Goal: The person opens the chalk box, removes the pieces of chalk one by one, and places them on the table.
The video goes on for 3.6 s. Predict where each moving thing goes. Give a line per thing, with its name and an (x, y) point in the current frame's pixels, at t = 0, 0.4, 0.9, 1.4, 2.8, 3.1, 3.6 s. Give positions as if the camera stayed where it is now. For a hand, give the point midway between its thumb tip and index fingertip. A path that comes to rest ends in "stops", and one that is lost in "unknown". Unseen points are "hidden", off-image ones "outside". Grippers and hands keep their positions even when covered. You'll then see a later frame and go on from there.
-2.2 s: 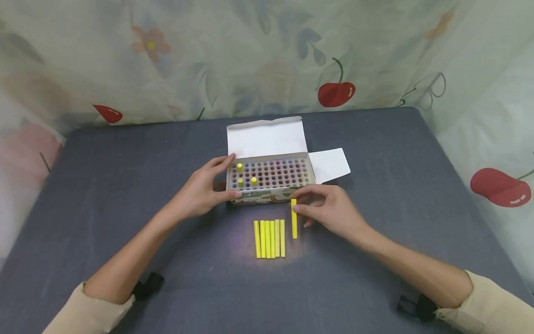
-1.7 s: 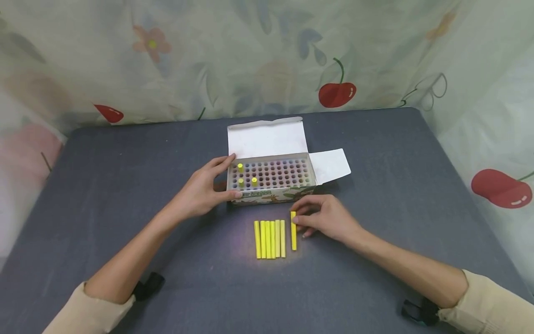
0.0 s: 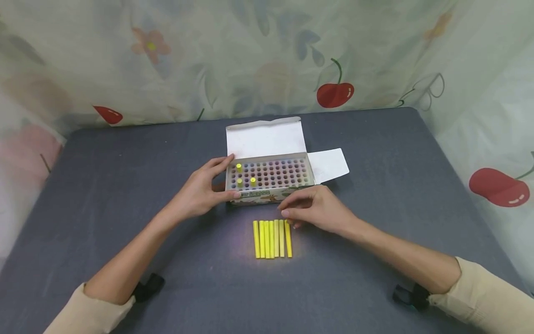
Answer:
yellow chalk stick: (253, 182) (253, 182) (253, 182) (253, 182) (253, 178) (255, 174) (259, 168)
right hand: (280, 211) (269, 200) (263, 178) (256, 177) (253, 180) (255, 171) (257, 159)

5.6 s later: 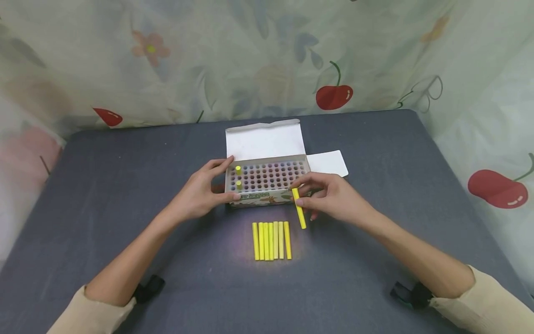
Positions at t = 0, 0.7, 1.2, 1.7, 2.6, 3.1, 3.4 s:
yellow chalk stick: (300, 208) (300, 229) (297, 237) (294, 239) stops
right hand: (293, 197) (294, 217) (292, 222) (292, 221) (284, 215) (275, 199) (270, 187)

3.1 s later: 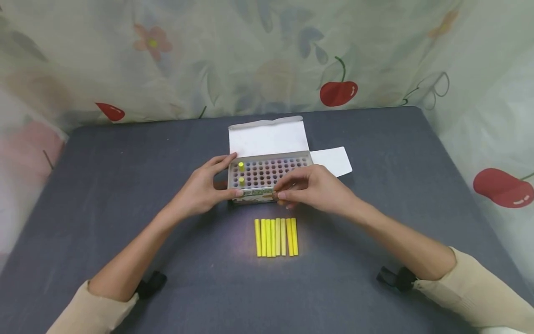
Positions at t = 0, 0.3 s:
right hand: (277, 196) (273, 184)

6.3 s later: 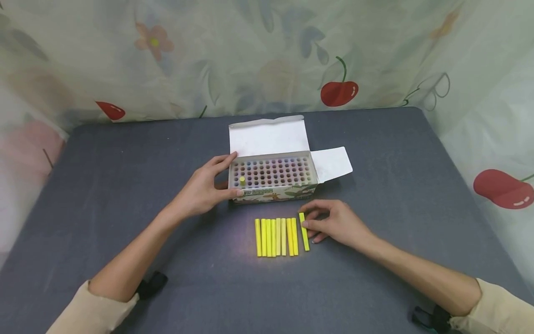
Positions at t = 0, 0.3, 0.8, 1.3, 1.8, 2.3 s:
right hand: (299, 218) (298, 219) (298, 219) (295, 213) (285, 201) (272, 181)

